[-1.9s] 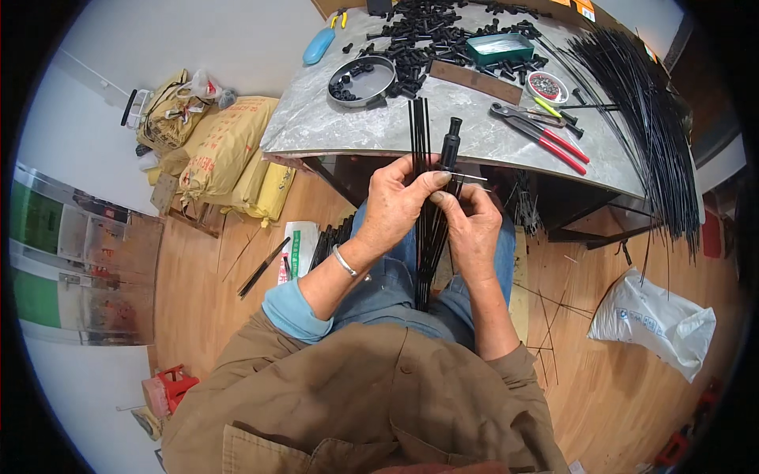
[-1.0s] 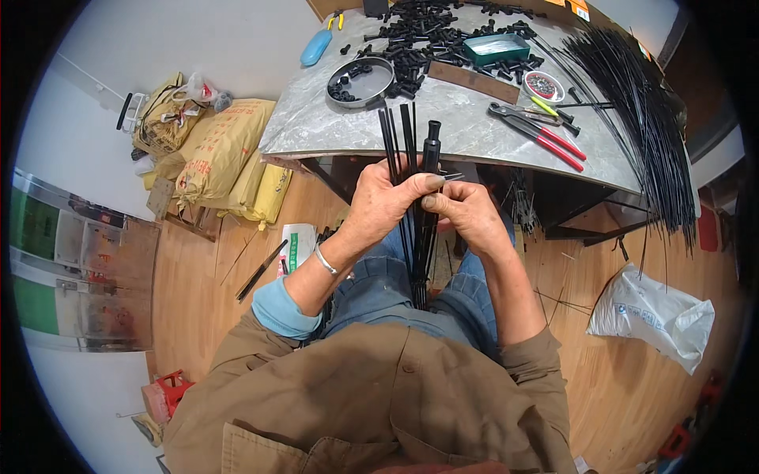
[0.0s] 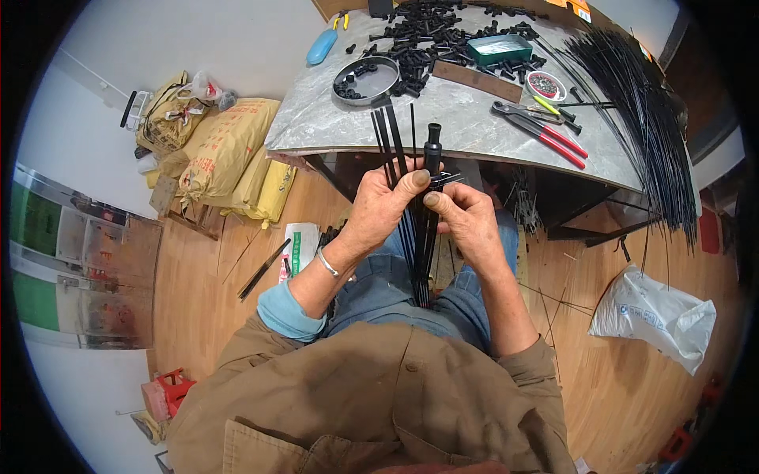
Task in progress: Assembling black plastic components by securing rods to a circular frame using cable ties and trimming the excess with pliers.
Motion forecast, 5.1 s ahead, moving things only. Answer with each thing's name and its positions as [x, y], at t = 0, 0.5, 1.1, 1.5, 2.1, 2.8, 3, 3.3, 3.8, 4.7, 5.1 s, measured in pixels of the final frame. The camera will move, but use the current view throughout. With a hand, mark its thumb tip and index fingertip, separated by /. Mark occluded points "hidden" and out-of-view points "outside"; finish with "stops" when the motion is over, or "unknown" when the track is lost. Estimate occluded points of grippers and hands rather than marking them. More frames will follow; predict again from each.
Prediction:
bundle of black rods wired to a plastic hub: [419, 207] [419, 207] [421, 206] [420, 208] [419, 201] [418, 192] [419, 193] [419, 193] [421, 197] [410, 192] [416, 192]
red-handled pliers: [540, 130] [540, 130] [540, 130] [540, 130] [540, 130] [540, 130] [540, 130] [540, 130] [540, 130] [509, 182] [488, 196]
left hand: [425, 173]/[435, 167] [419, 169]/[431, 160] [430, 175]/[438, 170] [431, 180]/[439, 169] [420, 162]/[442, 165] [418, 151]/[442, 165] [419, 154]/[444, 163] [425, 155]/[446, 157] [429, 172]/[445, 173] [413, 150]/[433, 169] [421, 154]/[441, 169]
right hand: [424, 195]/[434, 211] [421, 194]/[443, 212] [430, 194]/[448, 211] [428, 201]/[443, 213] [420, 188]/[430, 165] [441, 173]/[447, 165] [446, 174]/[444, 180] [459, 174]/[463, 179] [450, 188]/[447, 196] [515, 211]/[530, 208] [518, 217]/[523, 199]

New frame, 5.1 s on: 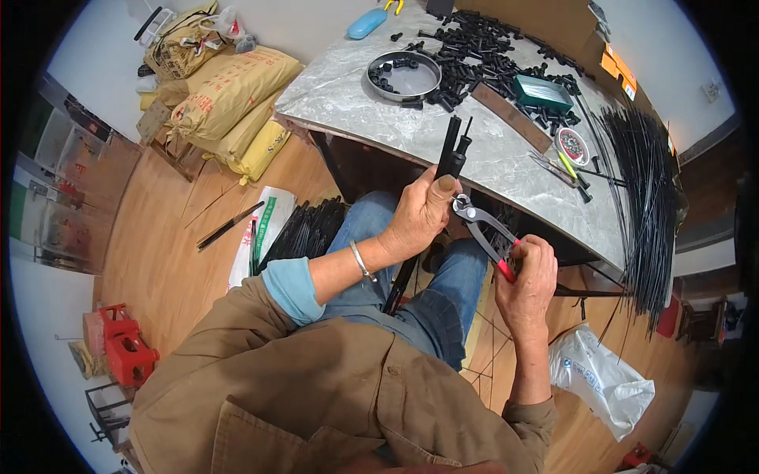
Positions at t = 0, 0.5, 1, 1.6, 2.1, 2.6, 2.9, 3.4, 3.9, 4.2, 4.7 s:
bundle of black rods wired to a plastic hub: [427, 213] [432, 219] [427, 221] [428, 224] [432, 229] [435, 234] [432, 230] [431, 226] [424, 220] [423, 219] [430, 222]
red-handled pliers: [490, 236] [478, 271] [484, 263] [475, 290] [476, 285] [481, 295] [478, 291] [495, 261] [505, 239] [496, 252] [481, 281]
left hand: [448, 180]/[456, 196] [458, 191]/[461, 209] [448, 194]/[453, 219] [447, 202]/[454, 225] [452, 205]/[457, 232] [457, 208]/[464, 242] [455, 200]/[464, 238] [461, 199]/[466, 225] [454, 189]/[453, 213] [471, 194]/[455, 214] [475, 197]/[456, 215]
right hand: [511, 264]/[524, 251] [478, 318]/[477, 304] [489, 290]/[490, 279] [491, 296]/[471, 323] [465, 311]/[463, 319] [475, 307]/[464, 325] [469, 302]/[472, 331] [501, 289]/[517, 285] [537, 266]/[546, 243] [516, 280]/[526, 269] [474, 315]/[479, 303]

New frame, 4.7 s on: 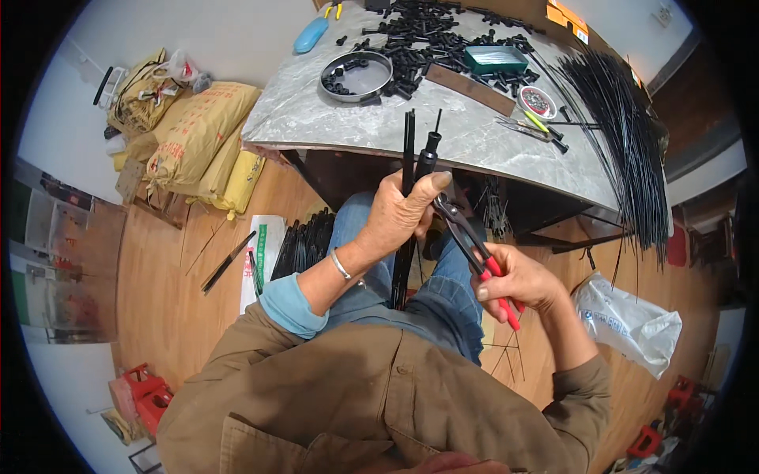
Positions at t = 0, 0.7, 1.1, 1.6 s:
red-handled pliers: [474, 252] [483, 236] [485, 255] [493, 260]
left hand: [446, 174]/[434, 196] [430, 182]/[435, 193] [432, 187]/[437, 200] [438, 196]/[442, 202]
right hand: [477, 288]/[479, 275] [494, 269]/[496, 238] [494, 307]/[495, 293] [505, 302]/[508, 295]

